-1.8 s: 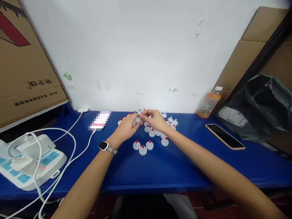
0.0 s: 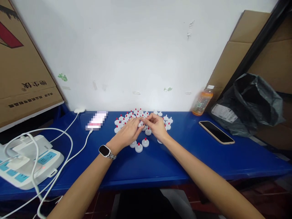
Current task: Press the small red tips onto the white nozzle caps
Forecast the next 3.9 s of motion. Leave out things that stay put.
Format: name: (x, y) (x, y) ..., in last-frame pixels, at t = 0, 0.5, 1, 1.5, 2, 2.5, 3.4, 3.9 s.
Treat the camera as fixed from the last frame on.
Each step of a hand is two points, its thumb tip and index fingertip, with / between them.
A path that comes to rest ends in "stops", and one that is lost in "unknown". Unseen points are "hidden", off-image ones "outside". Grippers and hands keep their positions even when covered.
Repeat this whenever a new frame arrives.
white nozzle cap: (141, 123) (141, 119) (145, 111) hidden hidden hidden hidden hidden
white nozzle cap: hidden hidden hidden (142, 112) (145, 111) (128, 119) (130, 121) (134, 124)
left hand: (144, 127)/(146, 121) (143, 124)/(137, 107) (139, 124)/(139, 118) (139, 123)/(139, 118) (140, 123)/(139, 115) (130, 122)/(130, 117) (133, 124)/(133, 120) (136, 126)/(135, 125)
right hand: (142, 119)/(148, 123) (142, 113)/(146, 115) (145, 108)/(143, 108) (143, 109)/(143, 109) (147, 109)/(146, 110) (137, 129)/(137, 128) (141, 131)/(141, 132) (143, 133)/(143, 132)

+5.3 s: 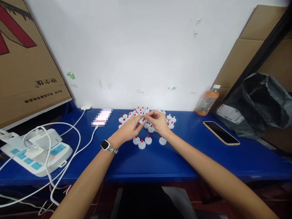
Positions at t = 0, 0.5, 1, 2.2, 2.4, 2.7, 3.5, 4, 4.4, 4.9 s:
white nozzle cap: (142, 120) (144, 121) (145, 120) (151, 112) hidden hidden hidden hidden hidden hidden
white nozzle cap: hidden hidden hidden hidden hidden (148, 111) (135, 117) (131, 117) (132, 118) (135, 120)
left hand: (145, 124)/(146, 121) (146, 123)/(145, 123) (148, 126)/(146, 117) (146, 125)/(146, 126) (147, 125)/(145, 127) (147, 125)/(146, 127) (140, 120)/(139, 115) (134, 120)/(133, 117) (134, 121)/(134, 120) (138, 122)/(137, 121)
right hand: (144, 115)/(146, 116) (150, 108)/(147, 118) (147, 117)/(151, 116) (152, 109)/(150, 109) (152, 110)/(150, 109) (149, 109)/(148, 110) (138, 113)/(137, 116) (137, 122)/(137, 121) (138, 120)/(138, 121) (145, 117)/(144, 118)

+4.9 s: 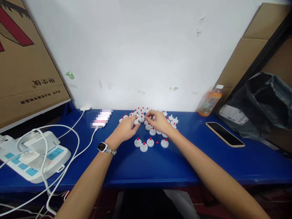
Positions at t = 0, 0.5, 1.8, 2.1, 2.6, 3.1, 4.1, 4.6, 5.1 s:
white nozzle cap: (136, 121) (141, 121) (140, 122) (144, 124) (145, 126) (145, 126) hidden hidden hidden
small red tip: (157, 142) hidden (144, 123) (147, 120) (148, 121) (147, 121) hidden hidden hidden
left hand: (140, 123)/(138, 123) (145, 124)/(143, 120) (143, 125)/(142, 121) (147, 128)/(145, 129) (145, 130)/(144, 130) (147, 131)/(147, 129) (132, 117)/(133, 116) (140, 121)/(140, 121) (159, 111)/(159, 113)
right hand: (147, 118)/(146, 120) (147, 159)/(153, 152) (146, 123)/(146, 123) (149, 121)/(150, 123) (149, 121)/(151, 123) (148, 123)/(151, 125) (141, 119)/(140, 119) (142, 121)/(142, 119) (162, 109)/(162, 108)

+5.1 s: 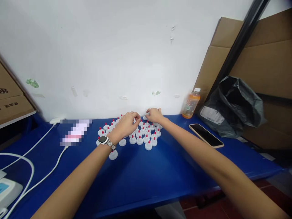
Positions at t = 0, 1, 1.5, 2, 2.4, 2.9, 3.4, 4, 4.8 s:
white nozzle cap: (145, 117) (110, 130) (115, 131) (119, 133) (123, 131) (139, 119) hidden hidden hidden
small red tip: hidden hidden (118, 126) (119, 128) (124, 126) (139, 115) hidden hidden hidden
left hand: (140, 119)/(140, 121) (112, 134)/(113, 131) (116, 135)/(119, 130) (121, 139)/(124, 128) (127, 134)/(125, 118) (134, 125)/(135, 122) (140, 124)/(140, 122) (147, 124)/(147, 122) (148, 124)/(147, 125)
right hand: (147, 115)/(147, 114) (117, 134)/(120, 133) (117, 125)/(119, 127) (118, 128)/(121, 130) (124, 126)/(126, 128) (140, 117)/(139, 117) (154, 110)/(152, 112) (147, 118)/(148, 119) (148, 123)/(149, 118)

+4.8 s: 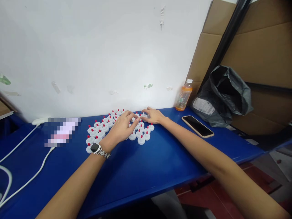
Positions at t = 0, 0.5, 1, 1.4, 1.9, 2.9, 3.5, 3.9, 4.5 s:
white nozzle cap: hidden hidden hidden (144, 117) (133, 128) (115, 158) stops
left hand: (139, 119)/(139, 120) (130, 119)/(130, 121) (126, 121)/(125, 125) (125, 122)/(124, 127) (117, 120)/(119, 123) (115, 150)/(116, 148) (117, 127)/(119, 125) (115, 126)/(117, 127) (111, 126)/(114, 126)
right hand: (141, 118)/(142, 113) (142, 116)/(145, 117) (140, 113)/(141, 114) (144, 114)/(145, 115) (133, 119)/(134, 121) (132, 147)/(130, 147) (127, 125)/(126, 124) (119, 130)/(120, 128) (130, 124)/(130, 124)

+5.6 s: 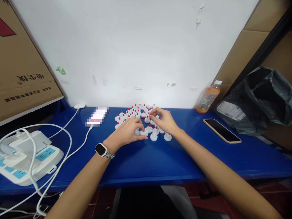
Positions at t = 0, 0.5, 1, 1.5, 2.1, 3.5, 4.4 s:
white nozzle cap: (138, 132) (141, 119) (139, 116) (145, 118) (147, 119) hidden hidden
small red tip: (149, 114) (147, 114) (143, 113) (147, 114) hidden hidden hidden
white nozzle cap: (145, 133) (145, 133) (145, 133) (145, 133) (145, 133) (135, 120) (140, 122)
left hand: (148, 139)/(144, 133) (143, 119)/(144, 120) (141, 114)/(142, 118) (137, 112)/(139, 112) (139, 114)/(141, 118) (140, 122)/(138, 124) (144, 125)/(144, 125)
right hand: (150, 116)/(150, 116) (147, 115)/(148, 117) (144, 112)/(147, 116) (146, 115)/(148, 117) (150, 119)/(149, 119) (141, 117)/(142, 118) (143, 117)/(147, 119)

